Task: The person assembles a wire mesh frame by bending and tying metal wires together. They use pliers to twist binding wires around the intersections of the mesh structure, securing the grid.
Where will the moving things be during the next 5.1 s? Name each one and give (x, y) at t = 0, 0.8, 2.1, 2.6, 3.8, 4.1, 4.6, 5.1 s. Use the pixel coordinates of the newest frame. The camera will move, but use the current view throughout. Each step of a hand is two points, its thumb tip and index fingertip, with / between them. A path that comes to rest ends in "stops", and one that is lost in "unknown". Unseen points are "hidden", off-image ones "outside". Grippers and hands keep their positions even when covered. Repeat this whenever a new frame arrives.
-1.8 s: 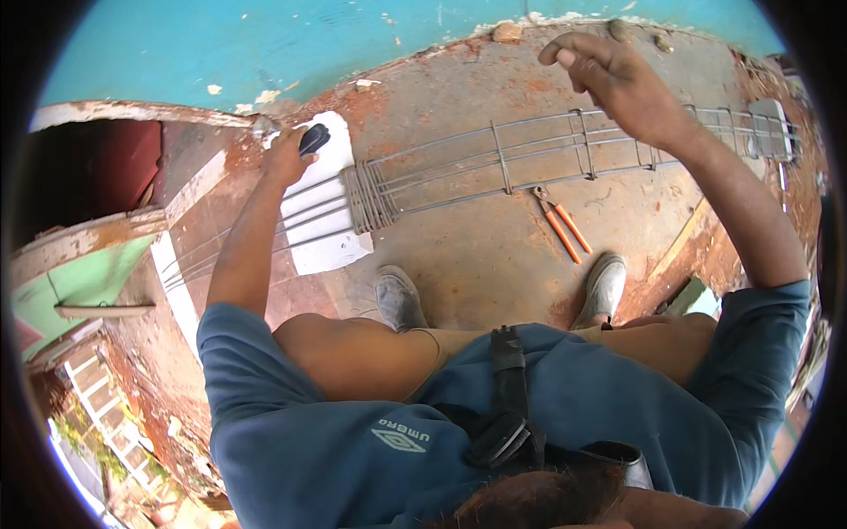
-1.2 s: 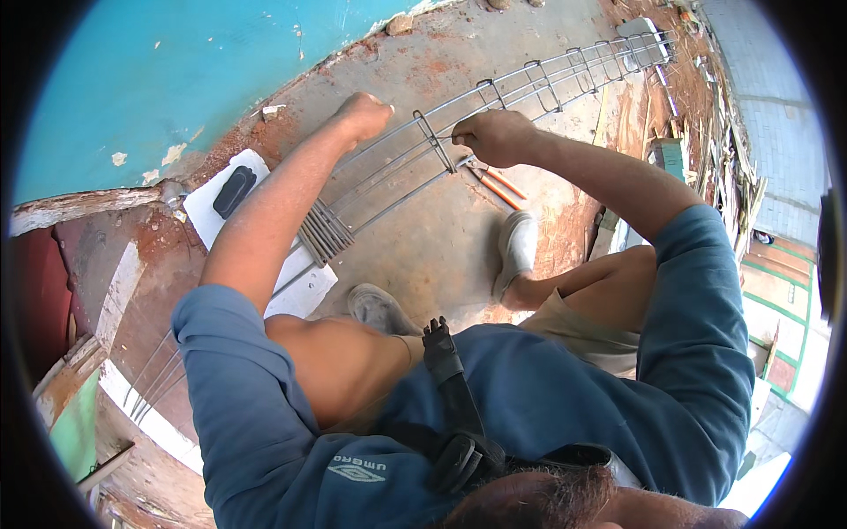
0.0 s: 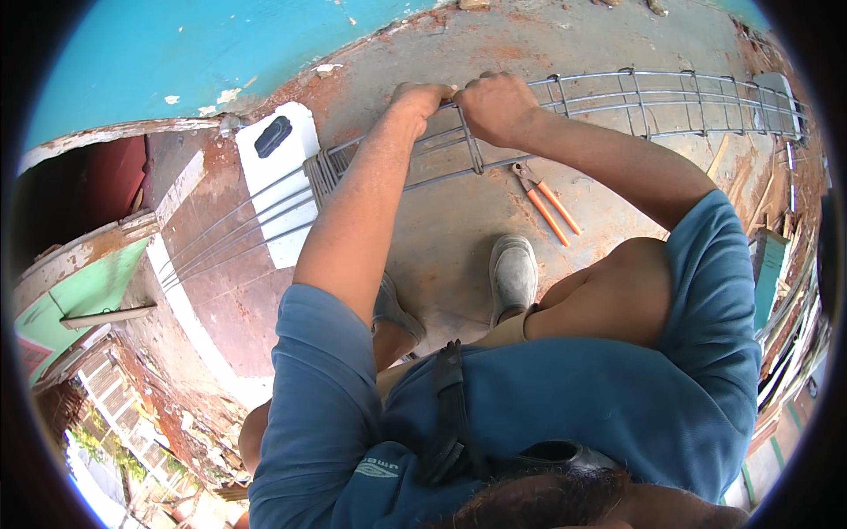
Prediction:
orange-handled pliers: (543, 201) (543, 201) (543, 201) (543, 201) (543, 201) (539, 207) (525, 189) (489, 154)
left hand: (453, 88)/(448, 95) (455, 96)/(447, 98) (456, 99)/(447, 102) (451, 102)/(445, 104) (450, 103)/(445, 106) (448, 114)/(450, 100) (448, 138)/(432, 114) (460, 135)/(451, 136)
right hand: (477, 112)/(479, 108) (473, 95)/(476, 94) (474, 122)/(469, 128) (466, 107)/(473, 104) (469, 110)/(480, 123) (551, 241)/(572, 214) (523, 215)/(518, 205) (490, 154)/(482, 167)

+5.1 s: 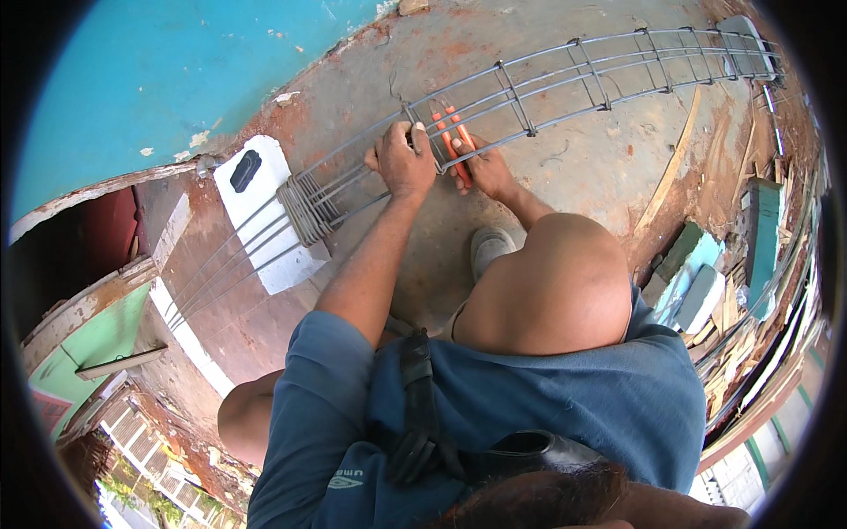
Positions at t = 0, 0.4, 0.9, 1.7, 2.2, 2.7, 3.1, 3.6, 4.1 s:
orange-handled pliers: (453, 142) (453, 139) (522, 203) (449, 51) (429, 52) (426, 50) (423, 50) (405, 53) (406, 60)
left hand: (421, 129)/(414, 132) (424, 127)/(416, 131) (428, 126)/(420, 133) (434, 122)/(434, 129) (437, 120)/(439, 131) stops
right hand: (453, 142)/(449, 156) (453, 142)/(454, 157) (532, 233)/(524, 220) (493, 25)/(448, 49) (466, 10)/(438, 43) (463, 9)/(432, 43) (460, 10)/(426, 42) (426, 11)/(412, 38) (415, 20)/(395, 31)

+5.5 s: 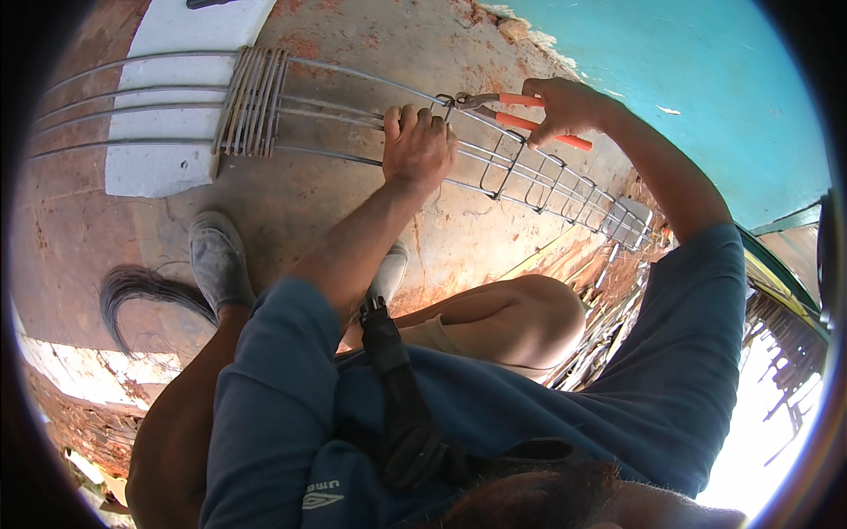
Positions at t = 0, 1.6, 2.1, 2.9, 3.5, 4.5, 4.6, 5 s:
orange-handled pliers: (516, 112) (517, 115) (509, 103) (510, 105) (514, 103) (534, 121) (538, 141) (471, 220)
left hand: (449, 129)/(434, 133) (446, 137)/(433, 140) (445, 134)/(432, 137) (446, 135)/(432, 139) (447, 135)/(433, 137) (446, 138)/(430, 123) (436, 150)/(426, 117) (255, 153)/(262, 125)
right hand: (536, 137)/(535, 104) (534, 143)/(525, 114) (528, 110)/(518, 97) (516, 130)/(536, 112) (539, 123)/(526, 88) (528, 135)/(523, 133) (538, 156)/(523, 146) (468, 249)/(465, 237)

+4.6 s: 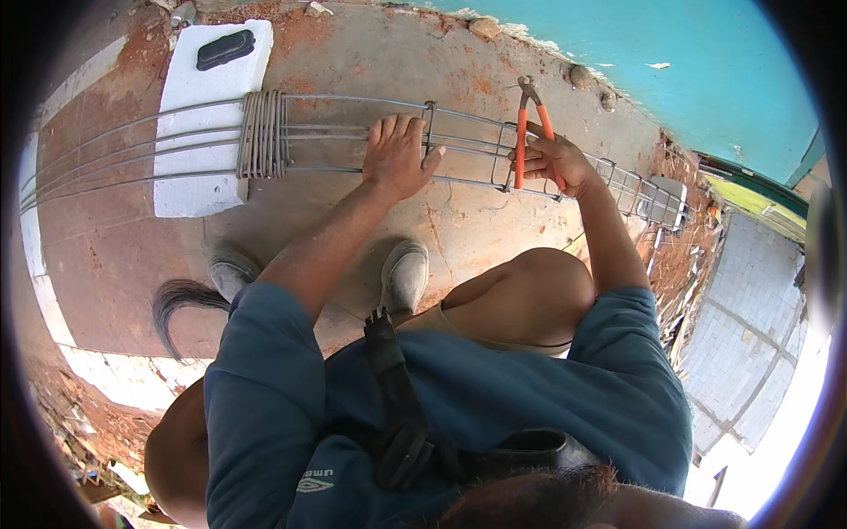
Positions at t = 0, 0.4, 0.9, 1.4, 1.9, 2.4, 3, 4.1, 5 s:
orange-handled pliers: (533, 126) (488, 215) (482, 200) (486, 120) (463, 123) (388, 214) hidden (385, 213) (385, 213)
curved bundle of binding wire: (177, 294) (177, 294) (177, 294) (177, 294) (177, 294) (177, 294) (164, 295) (160, 317) (154, 318)
left hand: (433, 150)/(419, 123) (268, 169)/(272, 147) (169, 320)/(182, 325) (187, 321)/(200, 326) (193, 320)/(204, 325) (210, 304)/(220, 318) (225, 295)/(224, 314) (209, 326)/(215, 325) (218, 318)/(226, 318)
right hand: (532, 139)/(521, 134) (483, 242)/(482, 231) (488, 219)/(486, 205) (487, 138)/(493, 139) (473, 152)/(475, 142) (405, 219)/(402, 207) (329, 254)/(327, 245) (220, 261)/(229, 250) (223, 257)/(236, 245)

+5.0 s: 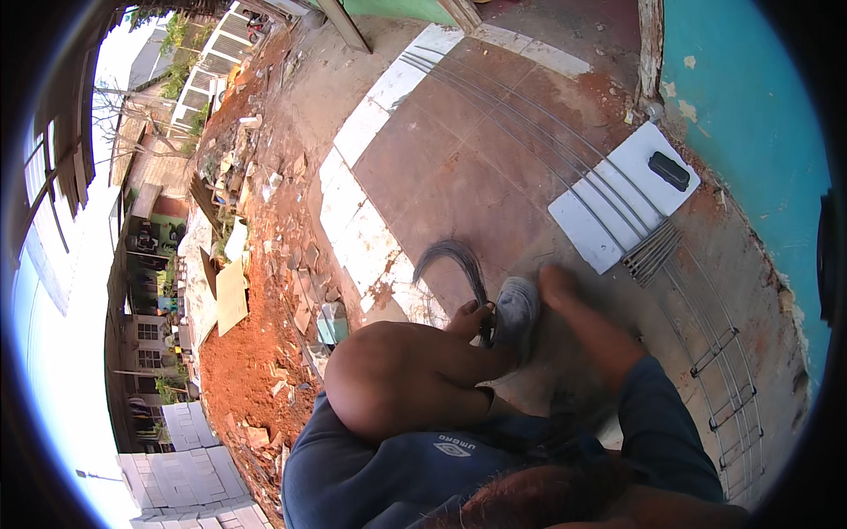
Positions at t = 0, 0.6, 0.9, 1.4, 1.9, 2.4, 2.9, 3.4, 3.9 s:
curved bundle of binding wire: (454, 250) (451, 256) (455, 257) (468, 261) (475, 262) stops
right hand: (531, 284)/(543, 288) (536, 283)/(542, 278) (557, 283)/(562, 282) (543, 342)/(544, 348) (533, 368)/(535, 366) (533, 365)/(533, 362) (529, 356)/(534, 351) (542, 343)/(548, 334) (547, 322)/(559, 314)

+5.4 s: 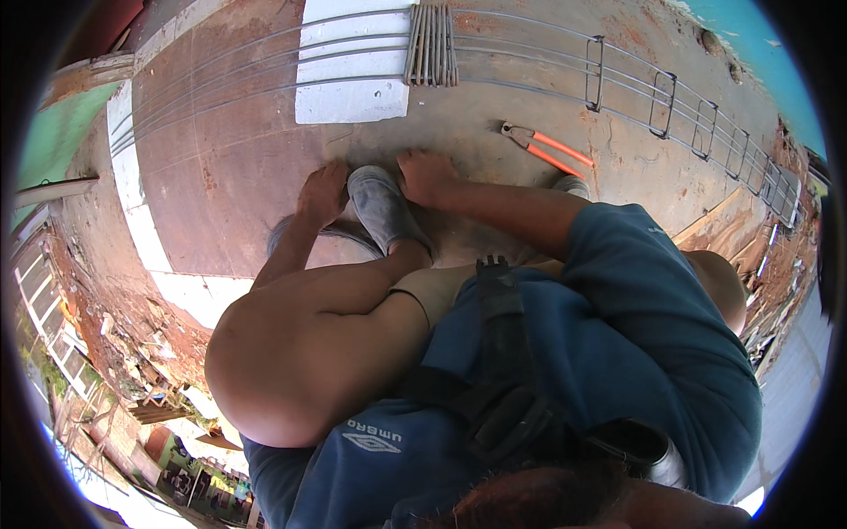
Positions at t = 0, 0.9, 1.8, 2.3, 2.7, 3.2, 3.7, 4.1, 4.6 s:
long thin wire strand: hidden (345, 134) (346, 136) (333, 157) (329, 150) (370, 124) (412, 110) outside hidden
left hand: (344, 186)/(346, 170) (345, 158)/(344, 145) (316, 162)/(315, 149) (325, 160)/(325, 151) (318, 153)/(321, 143) (356, 120)/(357, 112) (396, 99)/(393, 96) unknown
right hand: (408, 180)/(409, 165) (392, 161)/(386, 142) (386, 158)/(387, 142) (337, 169)/(330, 158) (333, 159)/(326, 167) (369, 138)/(380, 157) (419, 133)/(424, 146) outside unknown

